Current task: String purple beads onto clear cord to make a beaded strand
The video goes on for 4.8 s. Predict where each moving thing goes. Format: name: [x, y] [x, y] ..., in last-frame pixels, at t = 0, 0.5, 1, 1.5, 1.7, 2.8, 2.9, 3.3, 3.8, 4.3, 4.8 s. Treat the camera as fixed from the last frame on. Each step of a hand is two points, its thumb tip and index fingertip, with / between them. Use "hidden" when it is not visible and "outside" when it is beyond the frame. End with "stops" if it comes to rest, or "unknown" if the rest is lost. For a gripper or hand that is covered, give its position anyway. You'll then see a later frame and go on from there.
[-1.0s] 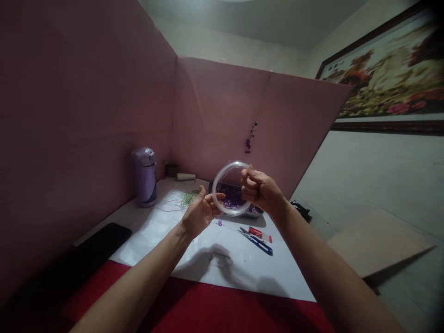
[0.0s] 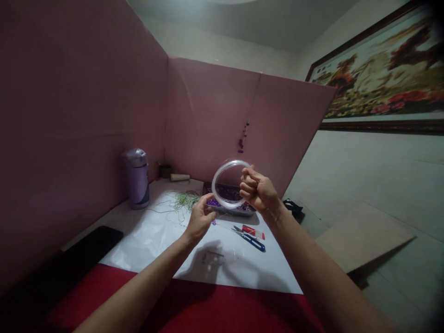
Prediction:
coil of clear cord: [232, 184] [235, 186] [233, 188] [249, 185] [247, 186] [241, 190] [239, 190] [232, 196] [229, 214] [248, 197] [267, 186]
loose length of clear cord: hidden hidden hidden hidden hidden hidden hidden [235, 219] [208, 188] [182, 194] [197, 200]
left hand: [221, 214]/[219, 199] [213, 211]/[212, 200] [218, 214]/[217, 206] [231, 226]/[234, 224] [235, 229]/[243, 229] [232, 226]/[232, 230] [236, 229]/[236, 232] [233, 219]/[235, 221] [201, 189]/[200, 190] [171, 192]/[170, 193] [190, 199]/[191, 198]
right hand: [249, 166]/[248, 172] [252, 170]/[251, 175] [252, 173]/[251, 176] [265, 175]/[260, 181] [264, 176]/[258, 185] [256, 182]/[251, 190] [254, 184]/[249, 192] [242, 188]/[239, 197] [237, 193]/[227, 200] [262, 179]/[260, 191] [289, 175]/[285, 186]

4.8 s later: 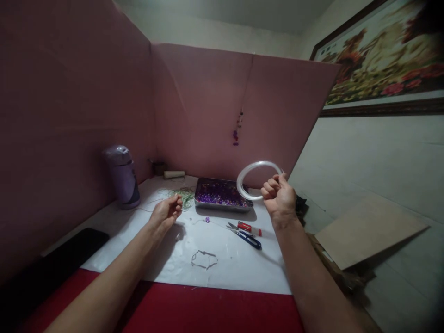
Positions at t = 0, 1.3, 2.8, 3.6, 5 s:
coil of clear cord: [259, 180] [199, 214] [219, 210] [226, 197] hidden
loose length of clear cord: [184, 199] hidden [177, 200] [182, 197] [175, 190]
left hand: [178, 197]/[179, 197] [207, 211]/[206, 213] [176, 196]/[169, 199] [176, 196]/[176, 195] [179, 189]/[182, 199]
right hand: [284, 167]/[279, 179] [227, 185]/[224, 201] [234, 187]/[236, 199] [244, 181]/[243, 192] unknown

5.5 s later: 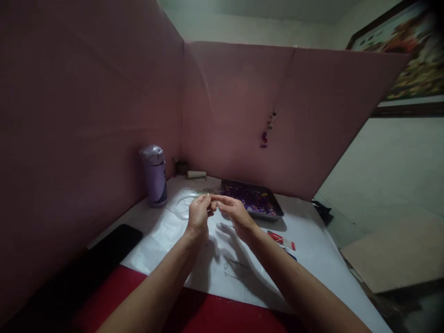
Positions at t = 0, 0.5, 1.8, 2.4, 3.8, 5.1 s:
loose length of clear cord: [211, 196] [232, 209] [239, 211] [241, 207] [233, 214] [226, 208]
left hand: [213, 195]/[216, 200] [236, 211]/[241, 217] [236, 217]/[237, 221] [227, 216]/[227, 222] [237, 213]/[235, 219] [207, 193]/[207, 197]

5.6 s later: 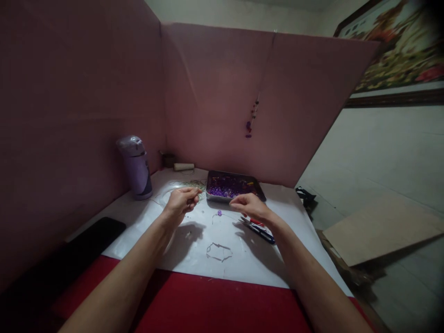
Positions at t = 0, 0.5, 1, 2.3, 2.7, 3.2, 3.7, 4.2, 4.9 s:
loose length of clear cord: [214, 197] [211, 206] [215, 205] [203, 202] [204, 196] [212, 196] [218, 205] [209, 203] [206, 198]
left hand: [201, 189]/[201, 193] [214, 210]/[214, 216] [214, 209]/[213, 214] [198, 190]/[198, 192] [189, 184]/[189, 187] [204, 195]/[204, 199] [219, 211]/[217, 217] [209, 197]/[209, 200] [198, 190]/[197, 193]
right hand: [230, 207]/[230, 209] [211, 205]/[206, 204] [218, 196]/[217, 198] [208, 206]/[210, 215] [216, 201]/[218, 211] [221, 193]/[219, 200] [221, 192]/[222, 199] [209, 203]/[205, 216] [217, 205]/[217, 209]

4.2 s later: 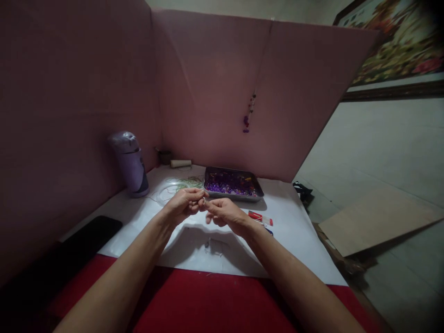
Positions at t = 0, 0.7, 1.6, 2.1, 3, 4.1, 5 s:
loose length of clear cord: [206, 200] [204, 194] [227, 210] [229, 218] [230, 216] stops
left hand: [206, 193]/[206, 196] [194, 187]/[194, 189] [230, 225]/[227, 230] [232, 221]/[225, 229] [230, 218]/[228, 221] [230, 214]/[227, 218] [231, 216]/[229, 221]
right hand: [206, 200]/[202, 213] [214, 201]/[215, 205] [230, 215]/[228, 219] [231, 214]/[232, 220] [234, 212]/[232, 215] [231, 215]/[228, 213] [233, 215]/[233, 217]

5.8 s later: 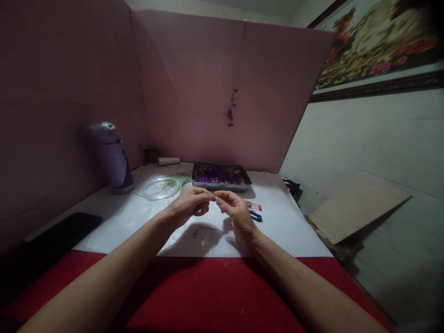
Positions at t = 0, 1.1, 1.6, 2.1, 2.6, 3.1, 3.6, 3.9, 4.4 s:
loose length of clear cord: [214, 195] [206, 193] [206, 189] [218, 201] [218, 199] [218, 197] [217, 196] [218, 196] [210, 194]
left hand: [217, 197]/[214, 202] [186, 194]/[185, 193] [188, 183]/[183, 186] [220, 204]/[217, 210] [218, 202]/[214, 205] [216, 199]/[212, 201] [215, 197]/[212, 200] [216, 197]/[212, 200] [211, 189]/[205, 192]
right hand: [217, 197]/[216, 196] [230, 191]/[234, 195] [224, 196]/[227, 200] [220, 198]/[221, 202] [225, 194]/[225, 196] [224, 195]/[224, 198] [225, 194]/[225, 197] [225, 194]/[226, 198] [217, 195]/[205, 209]

